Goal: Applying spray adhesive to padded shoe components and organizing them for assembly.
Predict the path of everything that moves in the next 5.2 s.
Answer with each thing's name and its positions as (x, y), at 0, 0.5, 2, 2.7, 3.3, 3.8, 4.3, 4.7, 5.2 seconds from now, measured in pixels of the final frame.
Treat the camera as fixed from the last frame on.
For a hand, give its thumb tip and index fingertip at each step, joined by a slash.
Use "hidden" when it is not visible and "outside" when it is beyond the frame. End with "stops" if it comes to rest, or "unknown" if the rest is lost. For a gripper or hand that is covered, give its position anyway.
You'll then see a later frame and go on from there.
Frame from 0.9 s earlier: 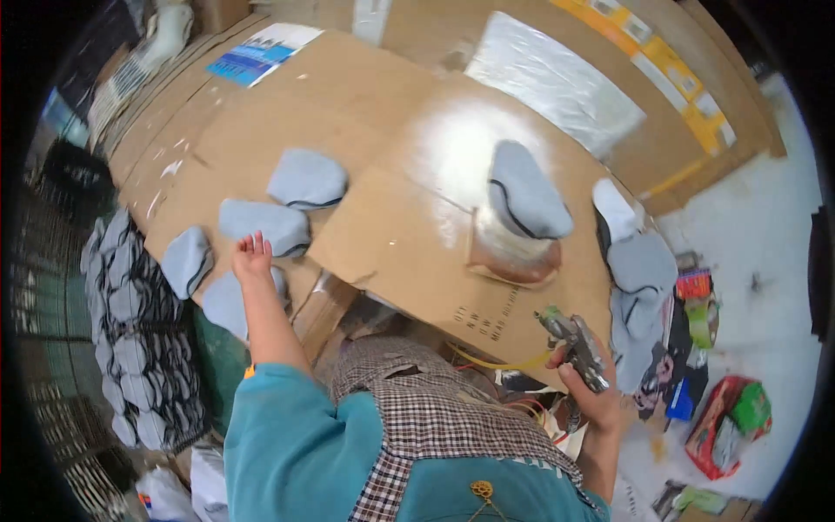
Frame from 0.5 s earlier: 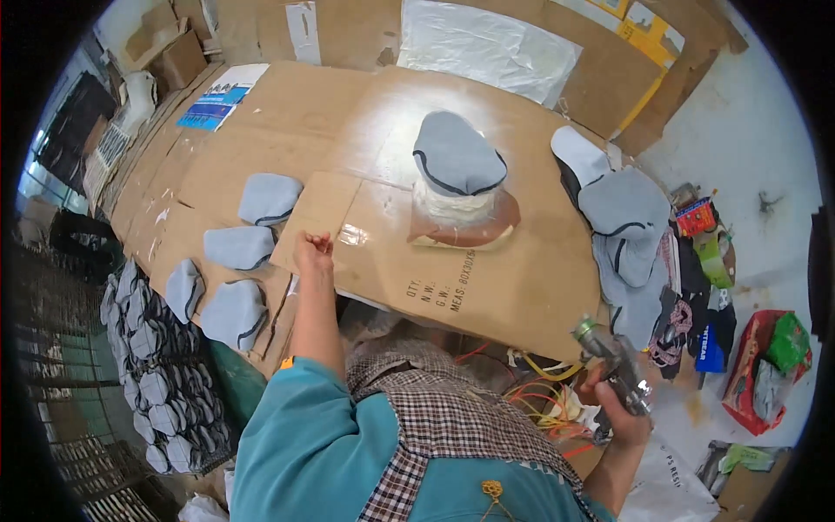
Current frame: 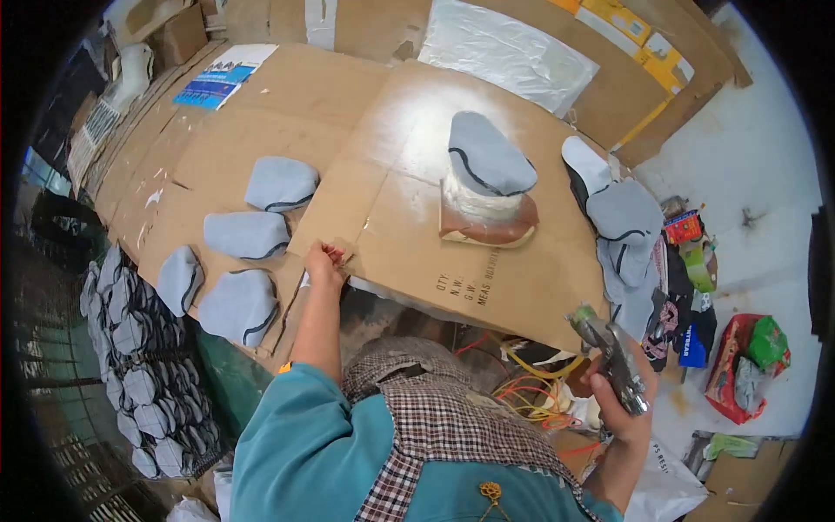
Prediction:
metal spray gun with green nozzle: (612, 359) (613, 293) (682, 330) (707, 276) (712, 288) (711, 286) (693, 282) (629, 288) (578, 283)
gray padded shoe piece with black trim: (489, 154) (489, 154) (489, 154) (489, 154) (489, 154) (489, 154) (487, 153) (491, 151) (552, 112)
left hand: (316, 241)/(325, 247) (308, 275)/(311, 285) (373, 266)/(368, 260) (351, 293)/(350, 286) (368, 271)/(368, 265) (465, 185)/(458, 188) (461, 180)/(455, 185) (463, 176)/(459, 178) (516, 63)/(512, 72)
right hand: (598, 380)/(613, 336) (594, 321)/(612, 270) (681, 342)/(681, 313) (706, 296)/(701, 260) (709, 313)/(713, 278) (712, 298)/(706, 268) (693, 300)/(689, 270) (626, 301)/(622, 287) (575, 300)/(570, 278)

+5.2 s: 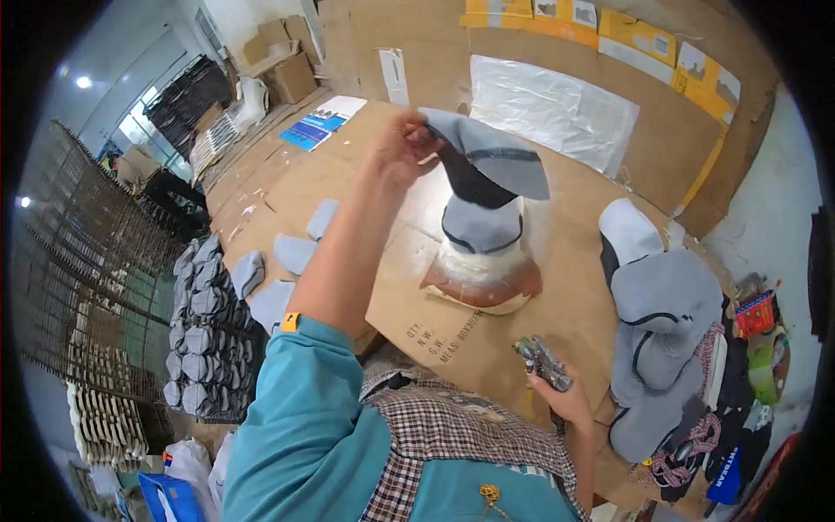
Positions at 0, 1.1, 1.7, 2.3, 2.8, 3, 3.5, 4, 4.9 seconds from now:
metal spray gun with green nozzle: (544, 363) (379, 282) (363, 276) (362, 362) (450, 426) (550, 439) (636, 434) (654, 368) (530, 321)
gray padded shoe piece with black trim: (485, 157) (261, 166) (283, 207) stops
left hand: (422, 115)/(419, 125) (246, 166)/(249, 167) (292, 201)/(296, 207) (344, 205)/(344, 210) (322, 219)/(321, 221) (323, 242)/(320, 242) (311, 303)/(309, 298) (320, 338)/(315, 330) (310, 276)/(317, 280)
right hand: (533, 381)/(536, 354) (368, 296)/(381, 275) (352, 292)/(370, 264) (341, 370)/(384, 348) (421, 435)/(470, 403) (514, 451)/(560, 419) (626, 458)/(642, 415) (645, 399)/(662, 346) (497, 359)/(547, 286)

